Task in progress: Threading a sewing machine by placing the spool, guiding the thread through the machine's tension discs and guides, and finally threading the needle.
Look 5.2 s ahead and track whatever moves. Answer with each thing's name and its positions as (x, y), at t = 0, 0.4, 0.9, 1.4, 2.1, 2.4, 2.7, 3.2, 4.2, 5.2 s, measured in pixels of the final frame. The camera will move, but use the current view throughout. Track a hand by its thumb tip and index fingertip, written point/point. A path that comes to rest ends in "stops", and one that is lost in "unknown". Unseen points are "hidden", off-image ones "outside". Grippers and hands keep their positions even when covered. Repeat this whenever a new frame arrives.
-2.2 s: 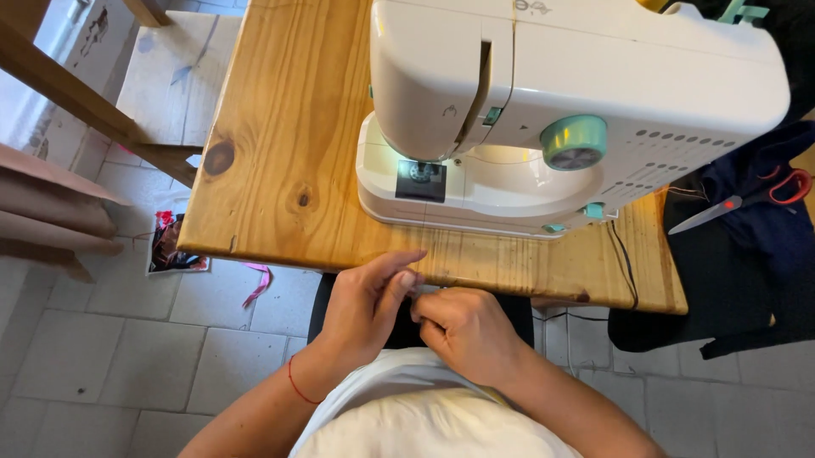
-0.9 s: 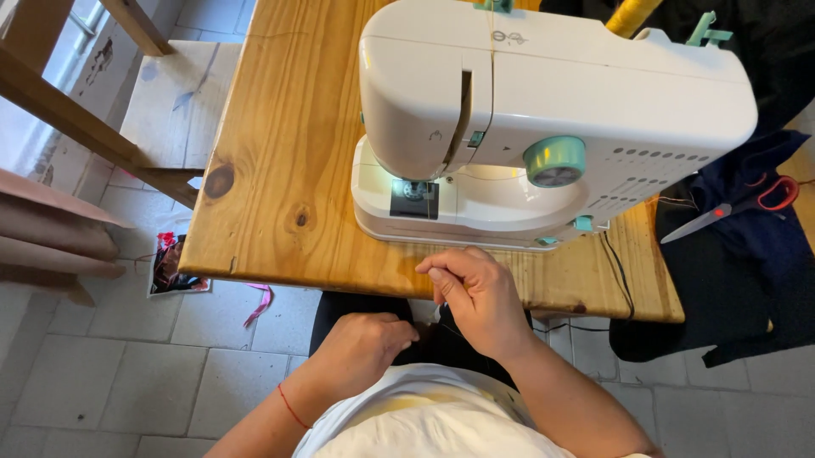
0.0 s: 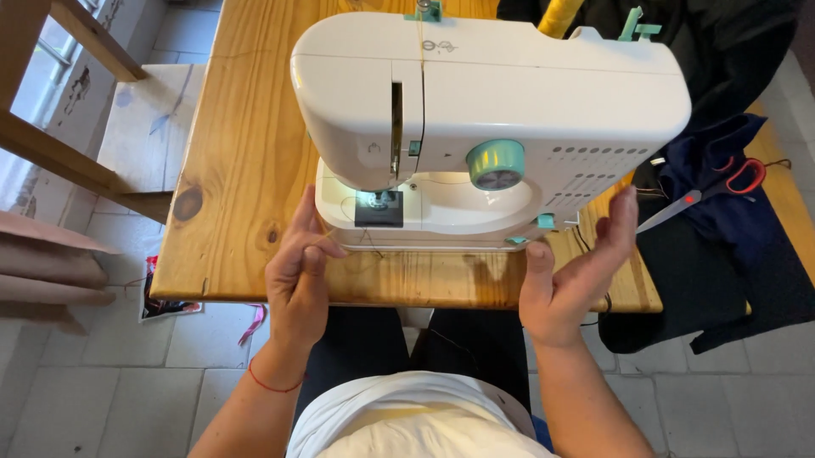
red and black scissors: (703, 195) (703, 195) (703, 195) (703, 195) (703, 195) (703, 195) (703, 195) (703, 195) hidden (512, 306)
white and mint sewing machine: (481, 127) (526, 134) stops
yellow thread: (346, 226) (411, 228) (444, 306) (454, 239) (458, 231) (455, 233) (443, 248) (420, 320) (435, 254) (447, 259)
left hand: (317, 246)/(343, 256) (386, 252)/(405, 267) (437, 366)/(442, 370) (397, 173)/(390, 150) (379, 126)/(383, 131) (356, 116)/(359, 125) (324, 128)/(329, 113) (417, 264)/(417, 261) (427, 311)/(430, 313) (439, 331)/(442, 333)
right hand: (538, 246)/(616, 201) (576, 219)/(645, 181) (475, 279)/(467, 233) (458, 254)/(446, 251) (461, 251)/(449, 249) (455, 253)/(446, 247) (438, 277)/(431, 267) (477, 366)/(462, 345) (643, 263)/(632, 253) (523, 299)/(510, 298)

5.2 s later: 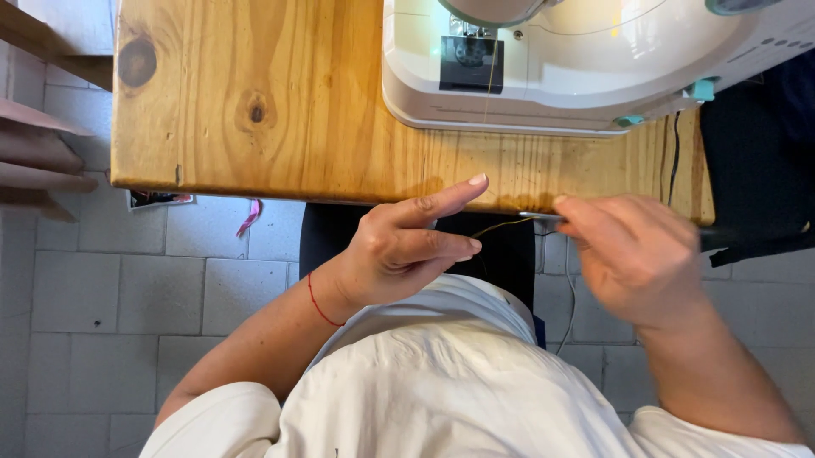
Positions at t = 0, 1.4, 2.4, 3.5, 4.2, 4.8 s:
red and black scissors: (550, 219) (538, 279) (506, 240) (544, 264) (579, 250) (552, 236)
yellow thread: (486, 159) (464, 243) (445, 212) (470, 185) (471, 165) (479, 141)
left hand: (468, 248)/(472, 251) (486, 61)/(479, 63) (450, 268)/(452, 263) (460, 276)/(468, 271) (460, 303)/(476, 270) (482, 203)/(500, 204)
right hand: (571, 214)/(556, 211) (559, 235)/(545, 234) (502, 234)/(502, 235) (547, 262)/(540, 254) (532, 253)/(546, 232) (510, 207)/(513, 229)

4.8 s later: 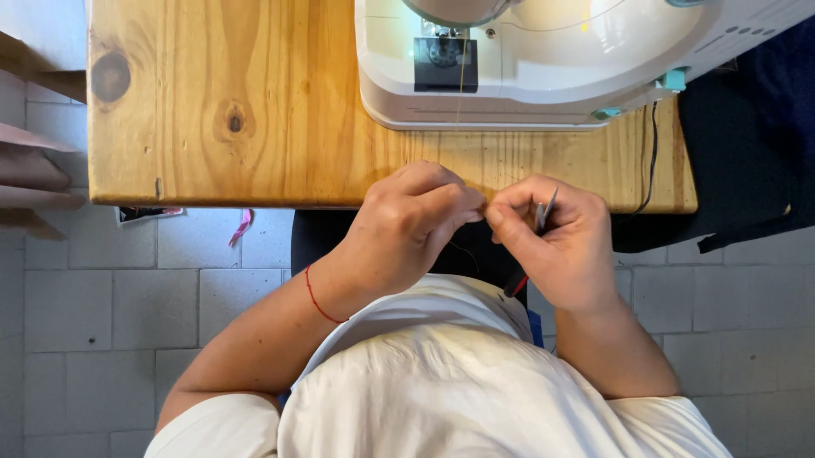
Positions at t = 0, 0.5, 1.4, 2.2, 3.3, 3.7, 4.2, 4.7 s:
red and black scissors: (537, 232) (514, 275) (543, 273) (529, 266) (517, 250) (761, 191) (784, 108) (797, 108)
yellow thread: (458, 140) (444, 122) (441, 101) (456, 103) (458, 103) (452, 94) (453, 124) (444, 142)
left hand: (465, 203)/(482, 203) (457, 181)/(472, 186) (469, 165)/(477, 164) (487, 173)/(493, 174) (493, 176)/(488, 193) (487, 186)/(494, 194) (484, 237)/(495, 236) (467, 290)/(464, 297)
right hand: (493, 205)/(497, 226) (506, 308)/(482, 289) (524, 345)/(497, 278) (505, 321)/(508, 264) (487, 299)/(514, 251) (673, 203)/(719, 188) (759, 139)/(808, 130) (577, 164)/(570, 158)

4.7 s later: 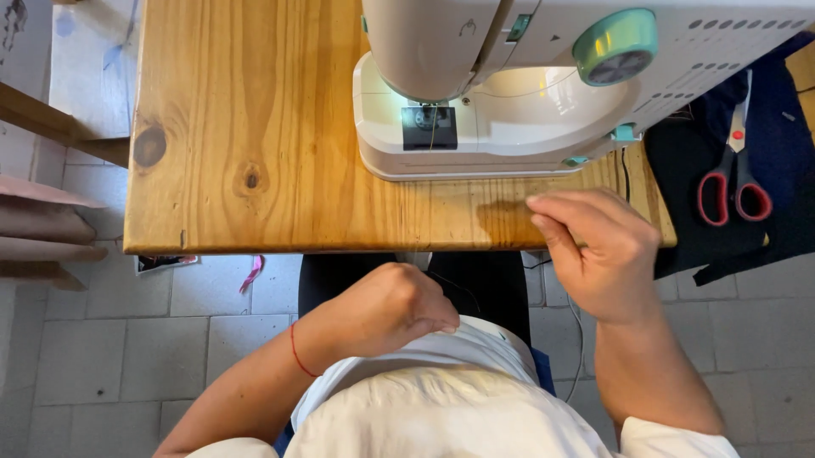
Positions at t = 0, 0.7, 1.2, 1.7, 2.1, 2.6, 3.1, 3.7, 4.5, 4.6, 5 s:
yellow thread: (427, 191) (358, 162) (424, 200) (433, 205) (442, 192) (442, 180) (443, 173) (445, 165) (404, 128) (435, 122) (428, 123)
left hand: (452, 322)/(451, 329) (330, 214)/(330, 213) (414, 205)/(417, 206) (431, 214)/(443, 207) (437, 197)/(438, 190) (430, 180)/(432, 180) (431, 178)/(436, 181) (431, 180)/(436, 176) (431, 163)/(436, 147) (430, 154)/(434, 133) (438, 132)/(428, 106)
right hand: (539, 206)/(533, 201) (498, 62)/(502, 56) (435, 211)/(442, 194) (434, 199)/(436, 208) (447, 179)/(447, 193) (459, 198)/(459, 190) (455, 202)/(453, 177) (450, 207)/(452, 171) (451, 191)/(449, 148) (463, 168)/(448, 128) (473, 130)/(429, 95)

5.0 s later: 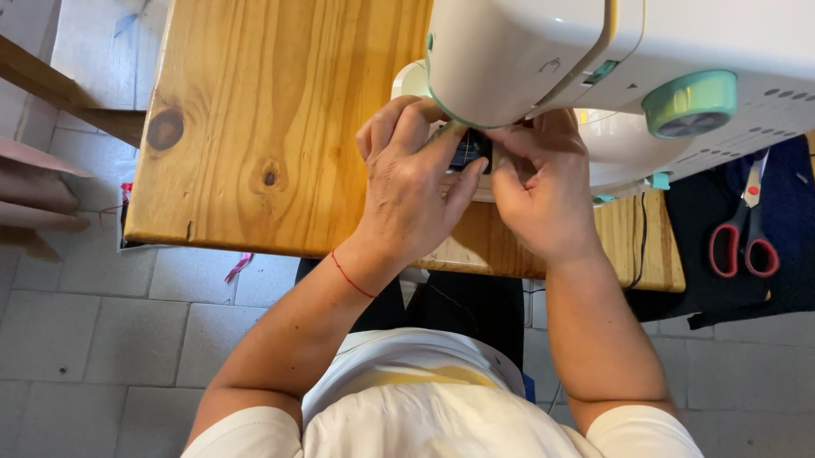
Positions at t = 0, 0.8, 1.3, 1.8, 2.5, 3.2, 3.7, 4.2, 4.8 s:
right hand: (513, 157)/(474, 117) (507, 157)/(471, 117) (507, 157)/(473, 117) (505, 157)/(473, 119) (496, 146)/(479, 135) (498, 145)/(478, 135) (497, 146)/(477, 133) (502, 150)/(489, 145) (500, 146)/(490, 144)

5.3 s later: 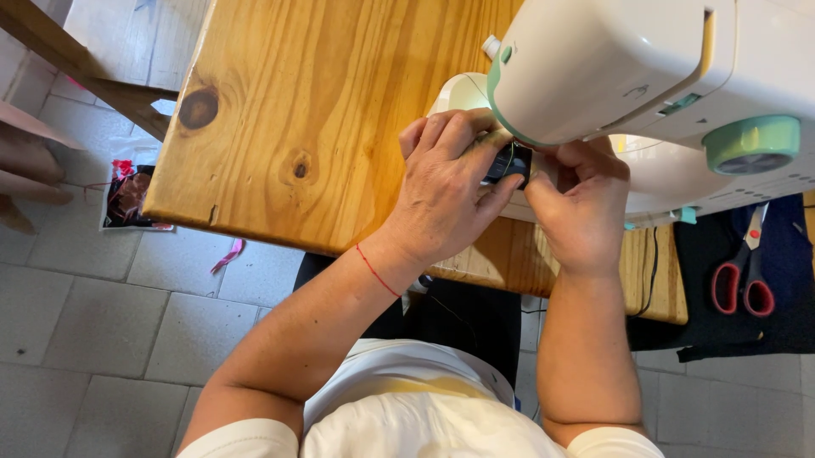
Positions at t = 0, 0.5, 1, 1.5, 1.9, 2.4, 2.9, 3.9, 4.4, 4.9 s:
right hand: (540, 163)/(531, 168) (541, 161)/(534, 172) (539, 164)/(529, 160) (543, 163)/(547, 176) (542, 164)/(535, 167) (541, 161)/(541, 174) (544, 165)/(541, 171) (550, 168)/(543, 151) (550, 170)/(543, 163) (547, 170)/(539, 161)

